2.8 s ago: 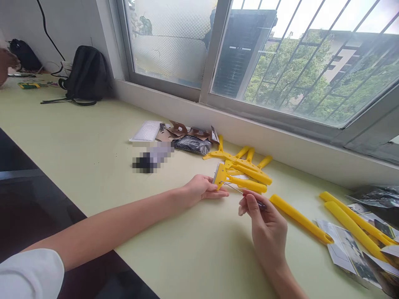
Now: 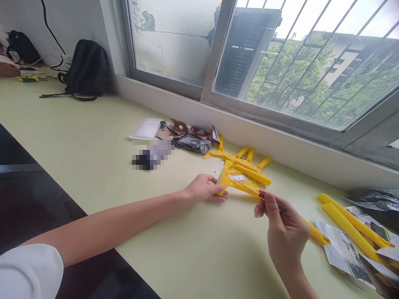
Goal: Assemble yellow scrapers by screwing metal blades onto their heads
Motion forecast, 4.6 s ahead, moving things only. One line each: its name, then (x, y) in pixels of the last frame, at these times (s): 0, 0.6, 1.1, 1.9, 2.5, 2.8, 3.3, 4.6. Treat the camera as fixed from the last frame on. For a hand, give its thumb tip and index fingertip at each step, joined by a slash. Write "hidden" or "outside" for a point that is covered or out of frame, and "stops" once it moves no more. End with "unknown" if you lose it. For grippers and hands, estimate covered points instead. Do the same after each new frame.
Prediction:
small screwdriver: (261, 196) (258, 192) (263, 186) (272, 224) (258, 218) (257, 217) (258, 216) (252, 202)
short yellow scraper with blade: (242, 187) (245, 198) (248, 209) (246, 208) (247, 206) (247, 207) (246, 207) (238, 204)
left hand: (230, 188)/(222, 188) (231, 199)/(227, 202) (247, 213)/(231, 217) (235, 215)/(228, 216) (234, 217)/(226, 214) (234, 217)/(227, 215) stops
right hand: (268, 196)/(262, 194) (258, 197)/(254, 190) (254, 195)/(251, 188) (274, 221)/(267, 222) (262, 215)/(258, 220) (261, 215)/(258, 221) (261, 212)/(260, 219) (255, 192)/(246, 190)

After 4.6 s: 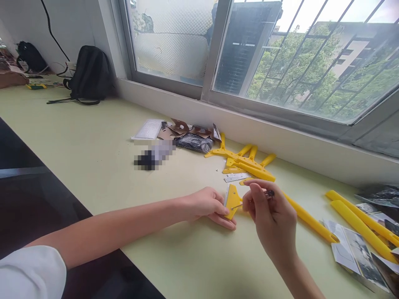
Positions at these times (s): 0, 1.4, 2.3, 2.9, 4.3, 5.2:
short yellow scraper with blade: (239, 203) (247, 205) (246, 205) (245, 205) stops
right hand: (255, 190)/(247, 188) (271, 199)/(271, 204) (264, 201)/(261, 202) (265, 199)/(260, 194) (260, 202)/(260, 201) (262, 205)/(254, 197)

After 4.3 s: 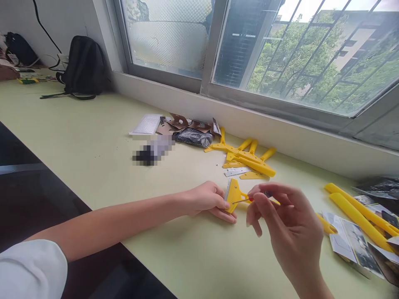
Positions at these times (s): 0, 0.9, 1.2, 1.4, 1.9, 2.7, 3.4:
right hand: (263, 195)/(262, 193) (264, 197)/(255, 190) (254, 197)/(264, 201) (266, 198)/(256, 186) (254, 195)/(261, 196) (249, 191)/(259, 199) (266, 202)/(255, 193)

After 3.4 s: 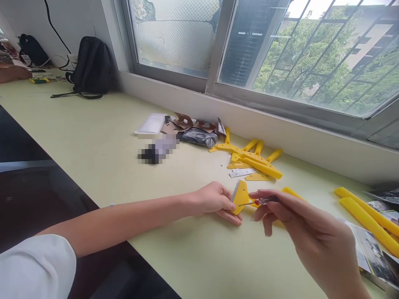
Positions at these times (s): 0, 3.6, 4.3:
small screwdriver: (257, 202) (365, 214) (356, 221)
short yellow scraper with blade: (251, 201) (307, 204) (299, 208)
folded cardboard packaging card: hidden (247, 212) (258, 202)
left hand: (247, 211)/(233, 207) (241, 196)/(251, 186) (250, 178)/(254, 176)
right hand: (275, 205)/(263, 195) (354, 218)/(343, 216) (340, 215)/(334, 222)

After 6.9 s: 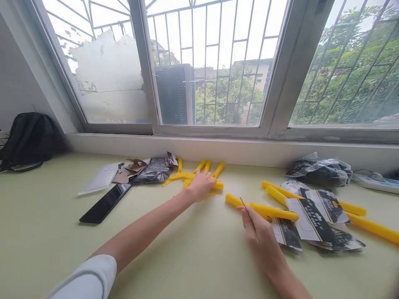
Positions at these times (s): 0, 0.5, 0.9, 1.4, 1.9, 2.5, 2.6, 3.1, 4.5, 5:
small screwdriver: (247, 213) (251, 210) (223, 232) (239, 216) (227, 235) (229, 240) (226, 240) (231, 240) (225, 251) (223, 262)
long yellow scraper body: (206, 184) (204, 176) (222, 275) (251, 259) (246, 256) (238, 261) (236, 257) (237, 247) (232, 255) (228, 258)
metal scraper blade: (193, 195) (193, 195) (193, 195) (194, 195) (194, 195) (214, 213) (215, 215) (204, 230) (205, 227) (207, 267)
left hand: (212, 189)/(215, 186) (198, 178)/(210, 173) outside (200, 216)/(204, 209) (188, 203)/(188, 210) (209, 219)/(208, 221) (209, 221)/(207, 224) (208, 238)/(203, 239) (203, 234)/(200, 240) (204, 254)/(201, 273)
right hand: (242, 210)/(237, 214) (245, 208)/(245, 221) (211, 240)/(214, 256) (230, 220)/(232, 234) (223, 241)/(216, 225) (223, 246)/(236, 258) (220, 246)/(231, 256) (219, 247)/(230, 254) (222, 253)/(219, 251) unknown

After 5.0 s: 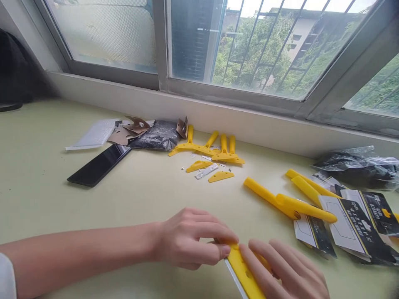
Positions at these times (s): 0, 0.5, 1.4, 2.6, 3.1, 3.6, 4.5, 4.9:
small screwdriver: (247, 264) (241, 274) hidden (241, 191) (211, 175) (296, 199) (241, 231) (240, 229)
long yellow scraper body: (265, 270) (273, 271) (255, 267) (254, 266) (246, 259) (262, 270) (267, 274) (266, 273)
metal scraper blade: (236, 278) (230, 252) (220, 238) (216, 239) (218, 240) (217, 240) (216, 239) (214, 239)
yellow clamp plate: (221, 176) (221, 176) (221, 176) (221, 176) (219, 178) (251, 207) (225, 242) (222, 241)
left hand: (223, 250)/(216, 269) (226, 259)/(232, 263) (227, 220)/(246, 232) (223, 238)/(237, 231) (224, 239)/(236, 231) (225, 242)/(237, 231) (233, 238)/(238, 227) (231, 233)/(240, 231)

